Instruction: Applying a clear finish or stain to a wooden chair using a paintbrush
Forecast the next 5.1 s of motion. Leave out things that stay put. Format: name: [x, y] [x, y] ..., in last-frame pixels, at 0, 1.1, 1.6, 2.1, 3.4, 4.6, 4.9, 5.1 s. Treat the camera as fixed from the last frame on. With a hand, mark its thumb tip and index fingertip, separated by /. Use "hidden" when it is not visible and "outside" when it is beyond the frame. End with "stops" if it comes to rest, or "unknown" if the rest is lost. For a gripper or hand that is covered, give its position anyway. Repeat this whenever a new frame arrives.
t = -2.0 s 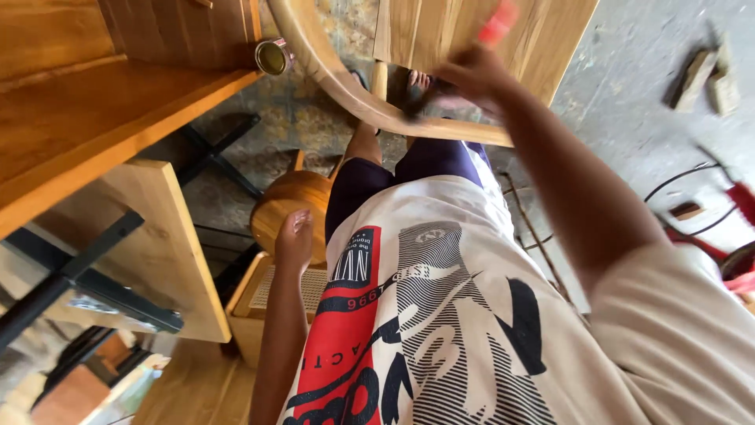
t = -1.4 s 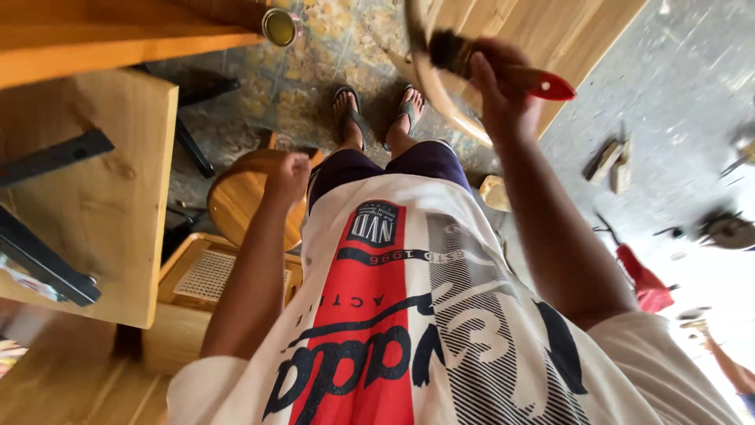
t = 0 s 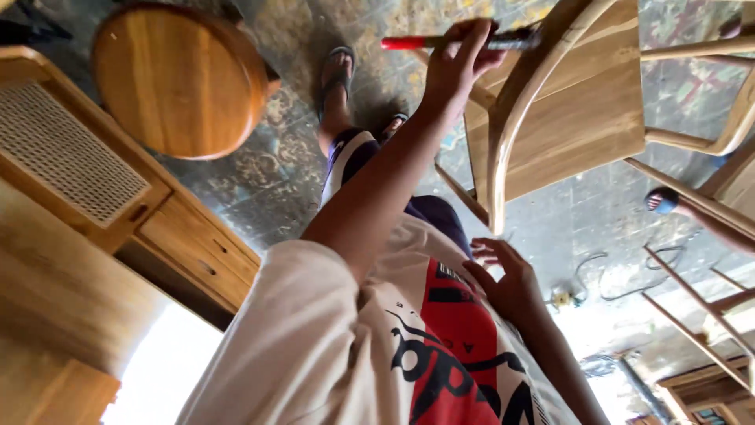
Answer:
paintbrush with red-tipped wooden handle: [462, 41] [469, 72] [441, 147] [444, 147] [449, 131] [495, 13] [474, 42] [494, 29]
left hand: [486, 37]/[494, 37] [501, 65]/[505, 75] [467, 128]/[468, 130] [461, 131]/[467, 132] [474, 116]/[477, 129] outside/[492, 41] [499, 29]/[481, 53] [521, 17]/outside
right hand: [467, 265]/[473, 244] [492, 263]/[492, 252] [490, 262]/[494, 251] [485, 264]/[489, 252] [487, 255]/[487, 247] [462, 230]/[460, 226] [460, 234]/[457, 233] [457, 237]/[454, 235]

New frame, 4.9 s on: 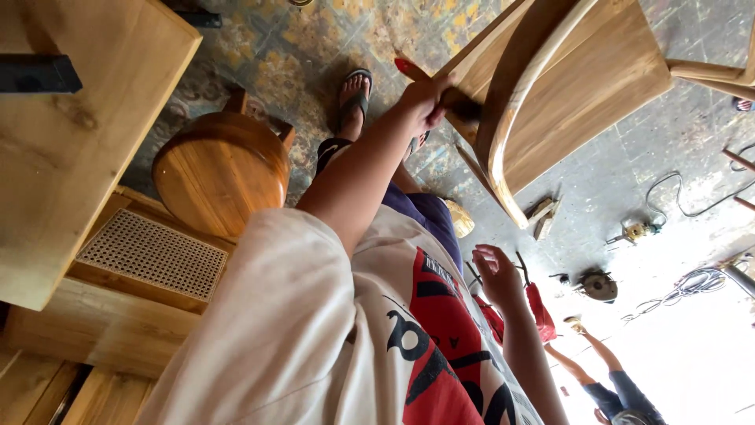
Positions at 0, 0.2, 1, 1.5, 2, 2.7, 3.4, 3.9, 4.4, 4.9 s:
paintbrush with red-tipped wooden handle: [436, 90] [451, 73] [440, 36] [564, 200] [520, 95] [538, 113] [527, 170] [530, 130] [587, 231] [522, 232]
left hand: [456, 70]/[446, 98] [472, 59]/[427, 49] [470, 39]/[447, 75] [549, 220]/[544, 197] [460, 164]/[457, 150] [389, 147]/[381, 143] [321, 32]/[314, 36] [365, 84]/[355, 86] [365, 87]/[358, 87] [322, 26]/[315, 24]
right hand: [475, 256]/[475, 251] [474, 259]/[473, 253] [518, 231]/[521, 223] [564, 202]/[572, 194] [517, 91]/[506, 98] [544, 100]/[528, 108] [529, 161]/[518, 172] [540, 126]/[521, 132] [588, 221]/[582, 222] [523, 219]/[525, 210]

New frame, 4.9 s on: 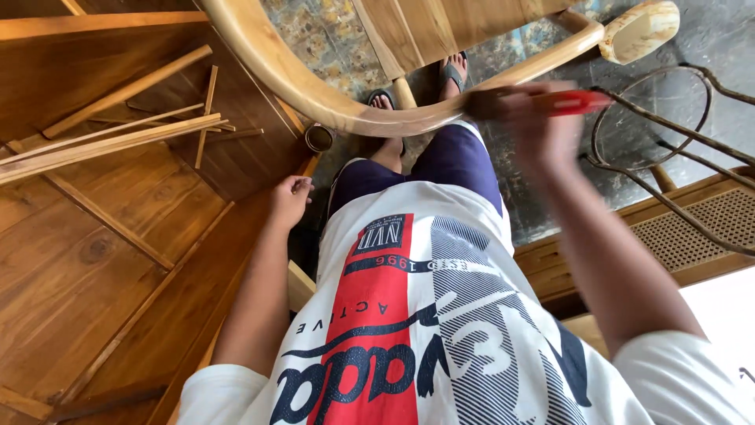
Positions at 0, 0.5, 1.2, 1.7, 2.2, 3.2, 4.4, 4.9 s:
paintbrush with red-tipped wooden handle: [531, 103] [418, 166] [434, 168] [466, 152] [563, 137] [589, 63] [711, 69] [551, 86]
left hand: [309, 182]/[311, 181] [311, 169]/[311, 169] [311, 177]/[309, 178] [314, 157]/[317, 154] [319, 158]/[316, 159] [366, 172]/[363, 179] [410, 156]/[407, 165] [435, 157]/[428, 165]
right hand: [513, 95]/[502, 88] [403, 168]/[413, 156] [441, 149]/[425, 161] [477, 136]/[465, 144] [572, 127]/[553, 123] [592, 53]/[592, 52] [708, 62]/[689, 63] [558, 78]/[551, 76]

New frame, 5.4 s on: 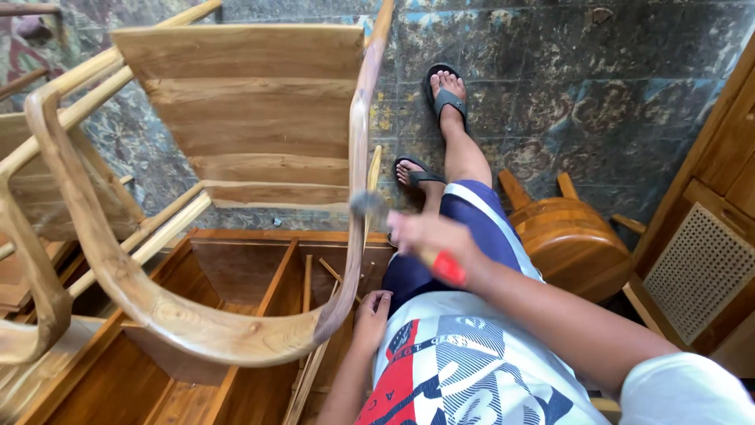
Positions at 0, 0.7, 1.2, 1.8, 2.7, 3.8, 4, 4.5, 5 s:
paintbrush with red-tipped wooden handle: [409, 237] [367, 284] [365, 300] [392, 379] [372, 359] [409, 264] [396, 262] [396, 215] [402, 213]
left hand: [385, 296]/[392, 294] [357, 313]/[359, 309] [372, 288]/[373, 284] [417, 351]/[380, 345] [387, 361]/[384, 349] [407, 259]/[402, 267] [398, 254]/[396, 267] [395, 219]/[390, 215] [402, 218]/[395, 219]
right hand: [409, 250]/[395, 243] [355, 277]/[375, 291] [366, 305]/[357, 297] [390, 386]/[401, 377] [436, 198]/[420, 201] [422, 119]/[413, 113] [421, 120]/[411, 114] [419, 128]/[411, 119] [419, 130]/[411, 119]

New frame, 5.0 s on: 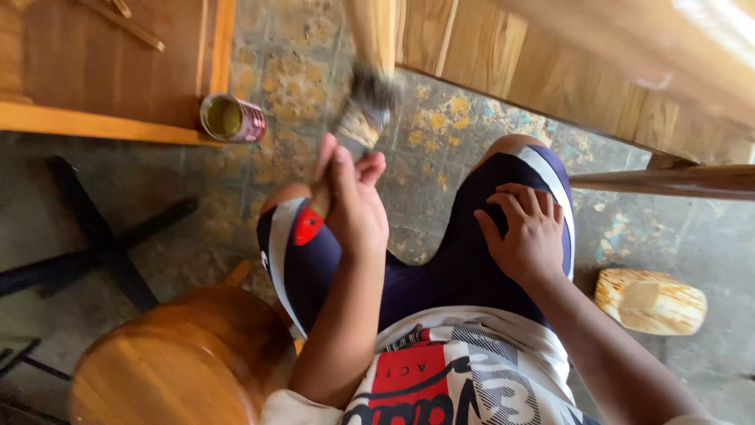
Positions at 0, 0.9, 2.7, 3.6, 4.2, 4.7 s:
paintbrush with red-tipped wooden handle: [342, 156] [206, 33] hidden [493, 255] [432, 176] [419, 171]
left hand: [336, 157]/[326, 136] [167, 15]/[185, 3] unknown
right hand: [477, 213]/[494, 203] [482, 224]/[492, 213] [547, 283]/[578, 254] [456, 267]/[471, 247] [401, 189]/[422, 184] [392, 199]/[405, 182]

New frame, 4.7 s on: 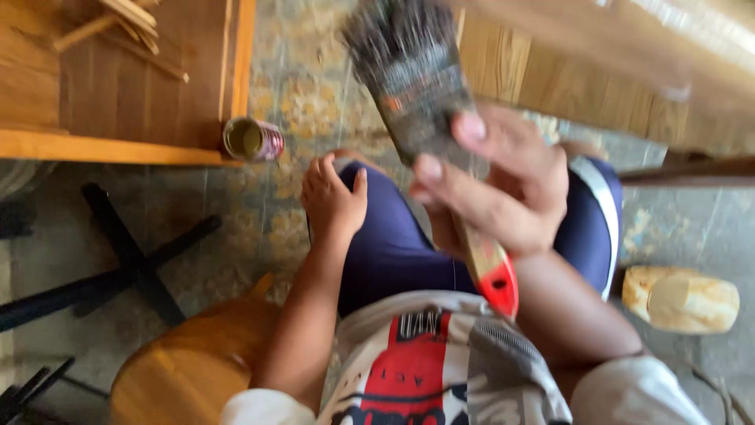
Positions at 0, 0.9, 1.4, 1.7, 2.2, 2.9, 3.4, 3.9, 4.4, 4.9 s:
paintbrush with red-tipped wooden handle: [442, 159] [471, 149] [481, 168] [455, 153] [450, 170] [416, 171] [444, 145] [458, 144] [478, 116] [494, 125]
left hand: [362, 176]/[331, 161] [352, 178]/[322, 164] [348, 179]/[317, 164] [348, 181]/[317, 164] [350, 178]/[318, 164] [347, 176]/[316, 162] [344, 179]/[314, 162] [344, 184]/[314, 167] [334, 199]/[303, 182] [334, 206]/[299, 192]
right hand: [418, 187]/[430, 170] [454, 163]/[477, 124] [467, 147]/[478, 118] [445, 144]/[460, 119] [432, 153]/[443, 131] [406, 161]/[403, 149] [427, 146]/[433, 124] [437, 139]/[446, 113] [457, 98]/[446, 114] [470, 92]/[458, 103]

